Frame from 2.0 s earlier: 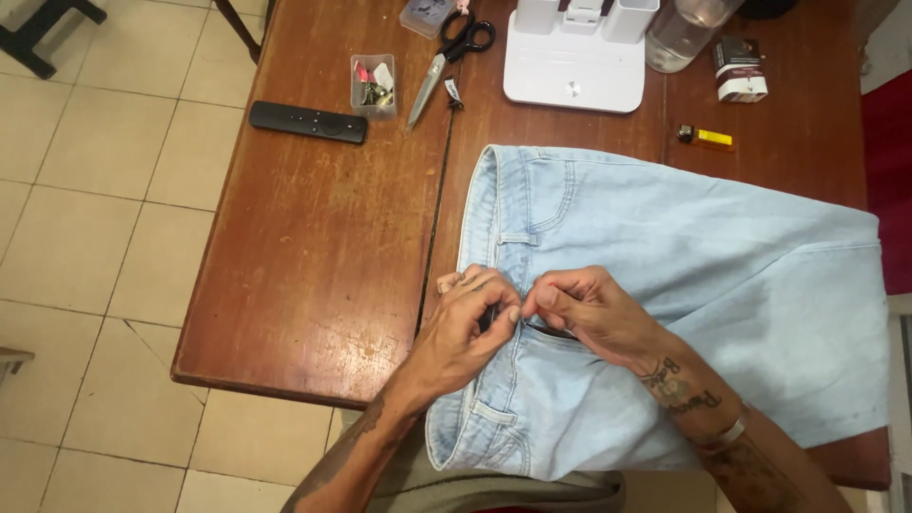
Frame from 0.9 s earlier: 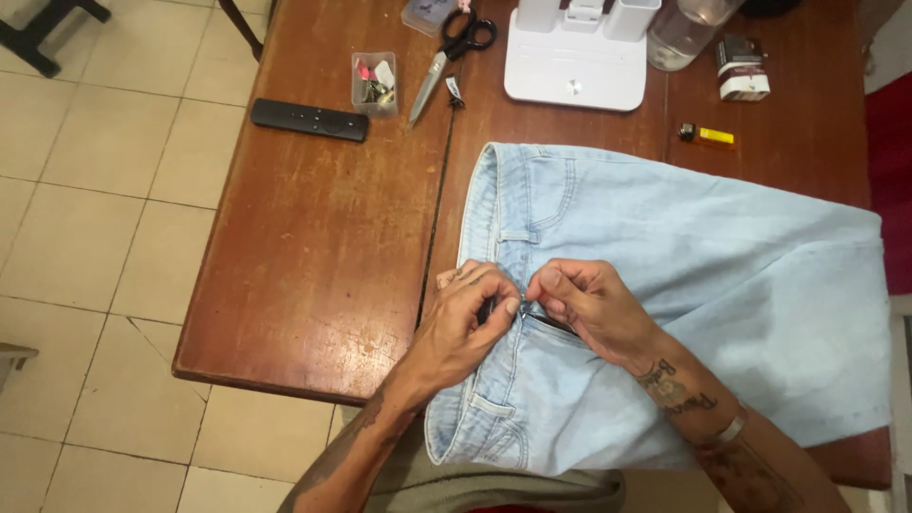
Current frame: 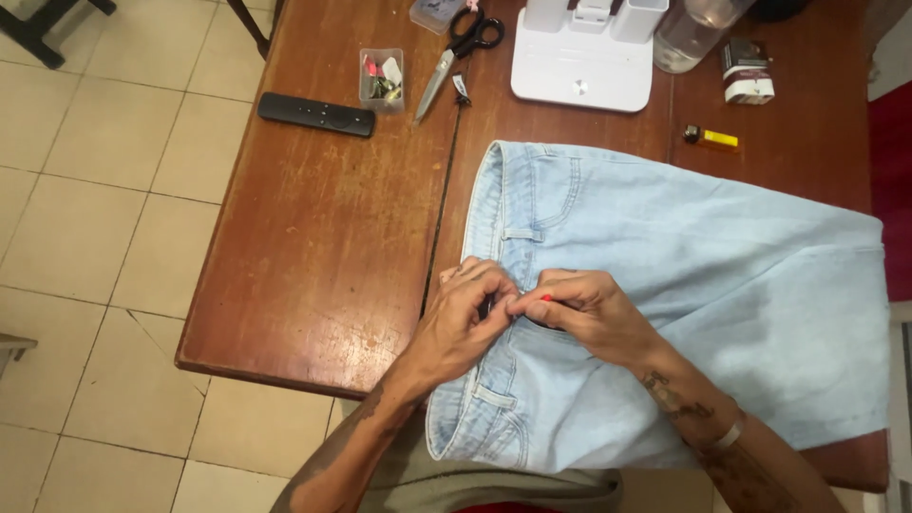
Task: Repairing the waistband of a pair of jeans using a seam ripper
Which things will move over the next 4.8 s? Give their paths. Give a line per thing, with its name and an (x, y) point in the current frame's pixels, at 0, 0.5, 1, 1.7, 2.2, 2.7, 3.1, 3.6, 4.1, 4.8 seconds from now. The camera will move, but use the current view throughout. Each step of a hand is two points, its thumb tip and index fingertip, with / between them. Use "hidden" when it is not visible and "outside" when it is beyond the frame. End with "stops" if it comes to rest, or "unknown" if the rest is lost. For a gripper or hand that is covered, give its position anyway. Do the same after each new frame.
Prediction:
light blue jeans: (657, 306) (665, 319) (670, 325) (675, 319) (651, 312) (648, 301) stops
red-handled seam ripper: (539, 299) (577, 253) (572, 296) (576, 291) (592, 277) (542, 297) (532, 296) stops
left hand: (518, 300)/(511, 309) (518, 296)/(515, 302) (558, 329)/(514, 322) (541, 297)/(522, 316) (501, 294)/(491, 322) (503, 296)/(493, 320) stops
right hand: (524, 310)/(512, 311) (602, 243)/(578, 266) (541, 311)/(542, 316) (554, 299)/(549, 310) (595, 263)/(572, 251) (553, 265)/(546, 281) (540, 270)/(530, 286) (542, 283)/(534, 282) (543, 270)/(537, 278) (533, 268)/(532, 277)

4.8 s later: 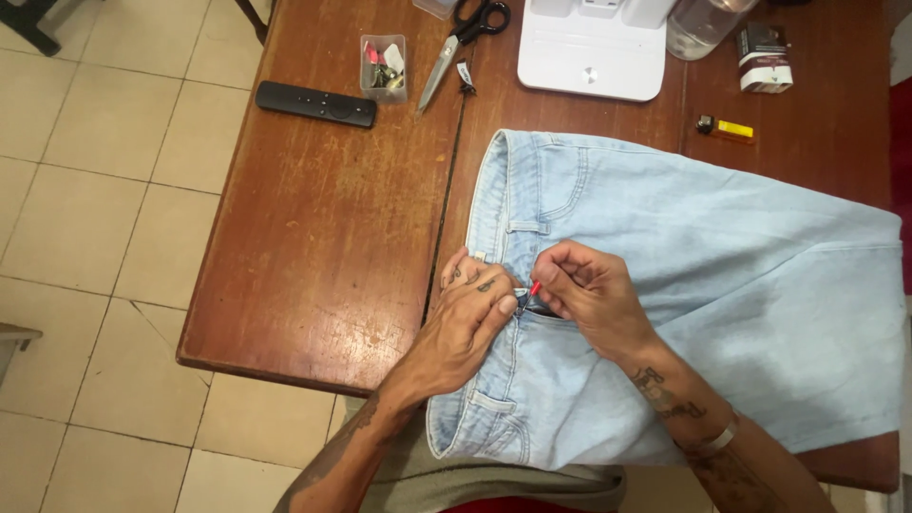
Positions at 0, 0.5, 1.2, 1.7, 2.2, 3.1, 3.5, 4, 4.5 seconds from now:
red-handled seam ripper: (536, 288) (532, 288) (533, 286) (530, 293) (535, 290) (521, 303) (531, 292) (571, 249) (574, 247)
left hand: (512, 298)/(498, 321) (513, 299)/(497, 322) (514, 299)/(499, 322) (514, 298)/(497, 320) (512, 298)/(498, 322) (506, 292)/(494, 317) (508, 294)/(494, 320) (541, 306)/(506, 313) (519, 304)/(506, 310)
right hand: (539, 263)/(537, 273) (532, 262)/(533, 279) (534, 257)/(533, 272) (530, 261)/(529, 280) (536, 259)/(533, 274) (524, 281)/(525, 288) (533, 267)/(530, 278) (587, 229)/(575, 241) (588, 221)/(576, 234)

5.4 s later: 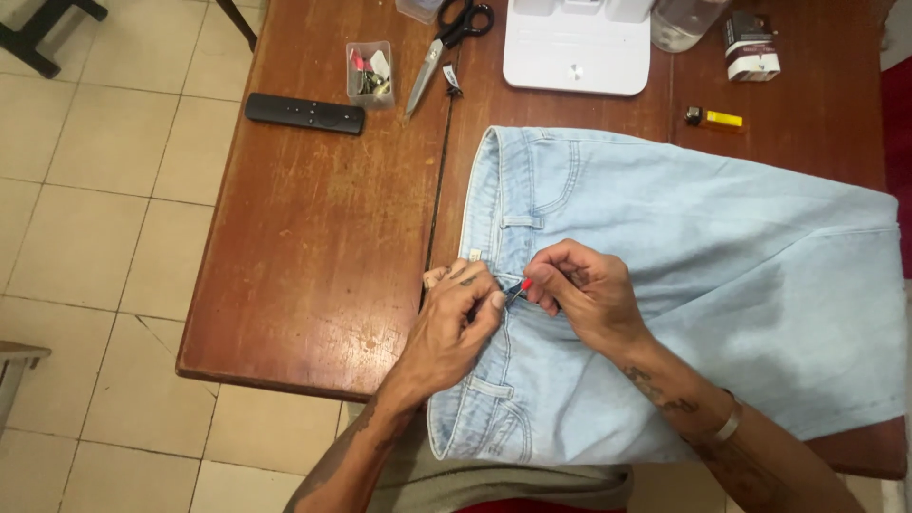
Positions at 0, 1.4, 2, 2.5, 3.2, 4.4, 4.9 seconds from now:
red-handled seam ripper: (527, 285) (526, 285) (515, 300) (524, 283) (525, 281) (527, 284) (568, 252)
left hand: (503, 293)/(489, 319) (503, 292)/(488, 317) (504, 294)/(490, 315) (503, 290)/(489, 315) (505, 290)/(492, 314) (502, 289)/(487, 315) (527, 295)/(500, 304)
right hand: (531, 268)/(529, 277) (532, 266)/(527, 275) (514, 287)/(513, 297) (532, 260)/(525, 272) (525, 256)/(519, 274) (535, 257)/(524, 271) (583, 226)/(567, 249)

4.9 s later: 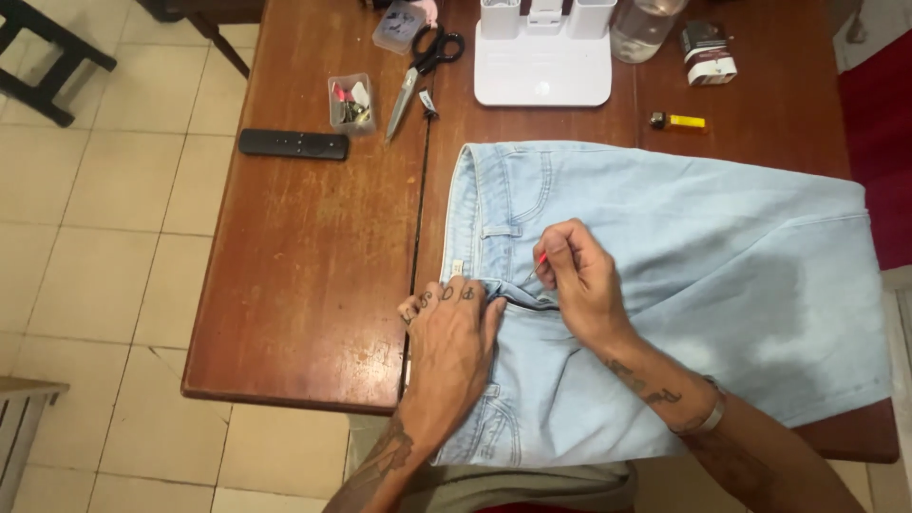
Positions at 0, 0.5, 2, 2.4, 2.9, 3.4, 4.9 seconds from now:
red-handled seam ripper: (542, 258) (547, 258) (511, 287) (503, 295) (511, 286) (500, 299) (526, 289)
left hand: (504, 301)/(481, 311) (478, 302)/(472, 320) (486, 291)/(473, 318) (488, 291)/(472, 318) (478, 287)/(465, 316) (480, 286)/(465, 315) (488, 303)/(486, 320)
right hand: (553, 232)/(541, 255) (558, 228)/(546, 252) (512, 265)/(506, 277) (502, 275)/(498, 287) (514, 262)/(507, 276) (501, 280)/(497, 298) (529, 266)/(522, 279)

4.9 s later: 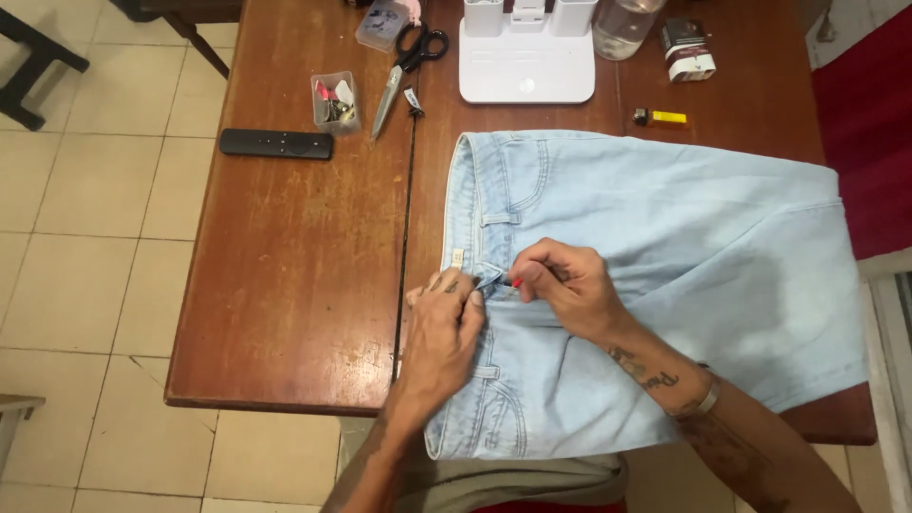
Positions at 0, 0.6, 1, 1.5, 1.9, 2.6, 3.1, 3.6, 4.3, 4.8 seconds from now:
red-handled seam ripper: (516, 282) (503, 287) (507, 282) (506, 282) (502, 283) (491, 302) (505, 280) (505, 276) (497, 290) (551, 231)
left hand: (478, 297)/(476, 315) (475, 294)/(466, 324) (478, 293)/(465, 323) (477, 292)/(465, 323) (475, 293)/(466, 322) (476, 301)/(470, 324) (483, 292)/(472, 296) (486, 290)/(477, 300) (481, 283)/(474, 300) (516, 298)/(478, 295)
right hand: (518, 258)/(511, 272) (506, 267)/(498, 280) (505, 260)/(497, 274) (506, 259)/(496, 273) (504, 261)/(495, 275) (484, 288)/(487, 309) (504, 256)/(496, 279) (508, 249)/(502, 275) (494, 280)/(488, 289) (565, 210)/(545, 225)

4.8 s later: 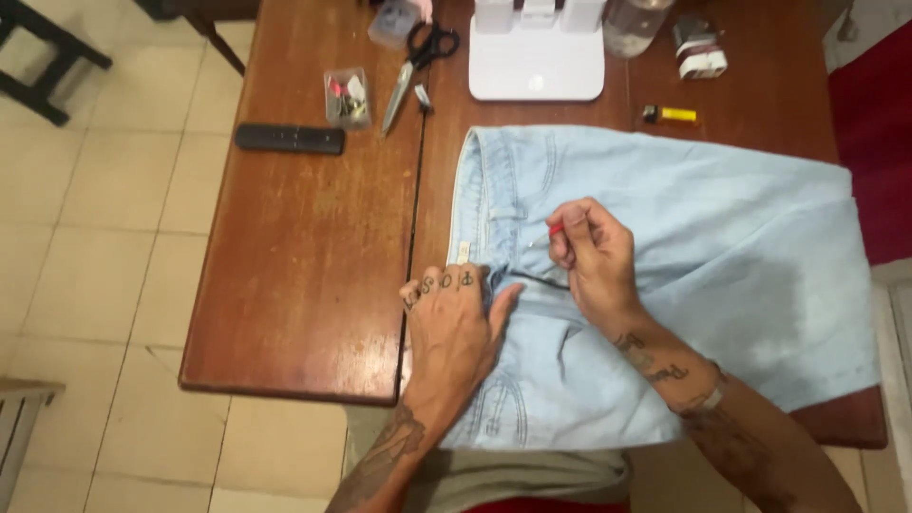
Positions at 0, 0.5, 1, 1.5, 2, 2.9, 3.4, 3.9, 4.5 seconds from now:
light blue jeans: (641, 286) (639, 287) (635, 287) (624, 282) (617, 270) (620, 273) (626, 278) stops
red-handled seam ripper: (554, 229) (549, 232) (554, 232) (519, 245) (517, 248) (496, 275) (500, 270) (495, 270) (525, 244)
left hand: (519, 294)/(482, 292) (506, 275)/(482, 279) (481, 264)/(474, 279) (478, 261)/(470, 287) (479, 260)/(470, 284) (477, 259)/(469, 285) (477, 261)/(466, 285) (478, 260)/(469, 283) (477, 263)/(461, 281)
right hand: (569, 209)/(548, 223) (537, 228)/(531, 223) (538, 232)/(533, 230) (525, 238)/(509, 242) (514, 248)/(506, 257) (494, 263)/(494, 285) (509, 249)/(498, 268) (501, 253)/(494, 274) (538, 225)/(518, 244)

